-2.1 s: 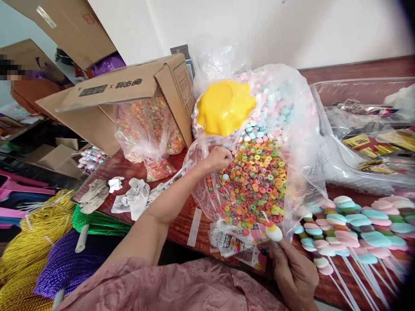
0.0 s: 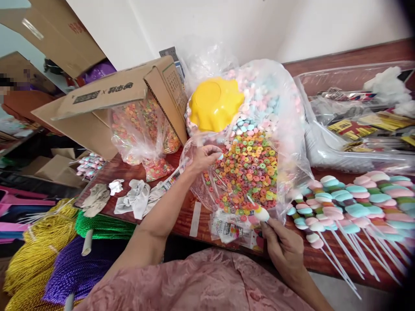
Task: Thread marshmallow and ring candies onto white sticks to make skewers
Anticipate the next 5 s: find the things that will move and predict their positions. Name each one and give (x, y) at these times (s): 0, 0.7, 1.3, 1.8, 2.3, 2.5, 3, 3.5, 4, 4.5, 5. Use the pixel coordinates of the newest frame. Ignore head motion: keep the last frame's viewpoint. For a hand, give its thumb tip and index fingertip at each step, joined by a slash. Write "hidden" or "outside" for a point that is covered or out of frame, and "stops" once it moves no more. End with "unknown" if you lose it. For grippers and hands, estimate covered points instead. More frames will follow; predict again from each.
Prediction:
white candy skewer stick: (263, 214) (245, 223) (241, 225) (234, 226) (236, 223) (239, 221) (242, 223) (249, 225) (268, 219) (256, 218) (246, 219)
pink and blue marshmallow: (220, 156) (218, 203) (219, 209) (219, 207) (223, 206) (221, 210) (229, 209) (241, 221) (260, 209) (247, 209) (236, 213)
orange ring candies: hidden hidden hidden hidden hidden hidden hidden hidden hidden (231, 195) (227, 203)
left hand: (221, 155)/(221, 153) (224, 208)/(217, 191) (225, 213)/(223, 206) (224, 210)/(220, 203) (227, 211)/(225, 205) (227, 212)/(223, 197) (231, 215)/(232, 203) (241, 223)/(245, 213) (230, 189)/(230, 189) (231, 198)/(230, 190) (227, 207)/(228, 202)
right hand: (263, 225)/(258, 218) (252, 238)/(246, 227) (249, 241)/(241, 234) (240, 243)/(231, 234) (241, 239)/(233, 234) (245, 234)/(237, 229) (250, 237)/(241, 227) (255, 234)/(246, 229) (272, 230)/(265, 220) (262, 229)/(255, 225) (254, 229)/(248, 225)

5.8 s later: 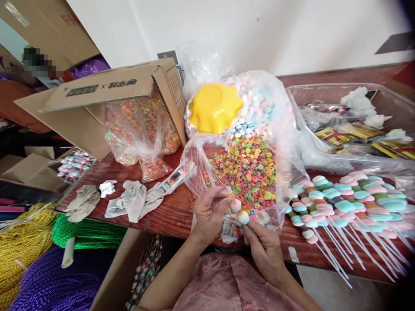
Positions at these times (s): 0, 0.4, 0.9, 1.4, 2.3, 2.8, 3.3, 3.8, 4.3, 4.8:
white candy skewer stick: (242, 216) (248, 217) (280, 209) (266, 210) (259, 217) (255, 219) (251, 220) (247, 221) (243, 222) (238, 220)
pink and blue marshmallow: (235, 206) (245, 208) (277, 201) (260, 205) (255, 213) (251, 214) (246, 216) (242, 215) (238, 217) (234, 214)
orange ring candies: (230, 195) (242, 206) (274, 196) (255, 201) (247, 207) (244, 209) (239, 212) (235, 211) (233, 211) (231, 208)
blue and white marshmallow: hidden hidden hidden hidden (234, 211) (233, 206) (225, 200) (224, 200) (228, 204) (227, 199)
left hand: (230, 199)/(228, 188) (247, 209)/(249, 208) (253, 137)/(250, 135) (255, 128)/(251, 135) (238, 215)/(237, 208) (235, 208)/(233, 193) (227, 201)/(224, 194) (227, 206)/(222, 195) (228, 210)/(231, 204) (226, 211)/(232, 206)
right hand: (244, 227)/(243, 239) (250, 226)/(243, 228) (279, 220)/(273, 212) (273, 220)/(265, 213) (265, 230)/(258, 225) (262, 231)/(256, 230) (260, 234)/(254, 232) (256, 235)/(251, 236) (252, 237)/(246, 234) (246, 234)/(241, 238)

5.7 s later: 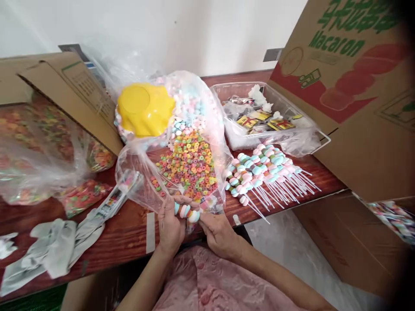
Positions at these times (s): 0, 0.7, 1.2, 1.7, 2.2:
white candy skewer stick: (189, 213) (265, 165) hidden hidden hidden
left hand: (170, 196)/(182, 200) (170, 213)/(170, 207) (157, 223)/(162, 219) (130, 234)/(135, 230) (177, 236)/(179, 233)

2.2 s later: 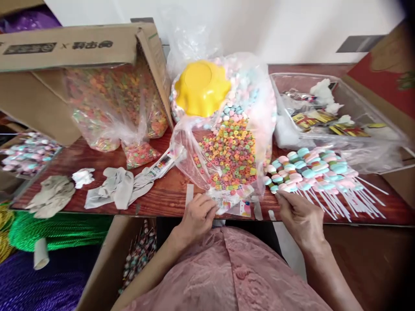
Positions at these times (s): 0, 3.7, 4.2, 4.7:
crumpled beige cloth: (52, 195) (34, 196) (42, 192) (54, 190)
left hand: (216, 209)/(218, 207) (65, 185)/(51, 181) (64, 180)/(62, 186) (73, 194)/(59, 180)

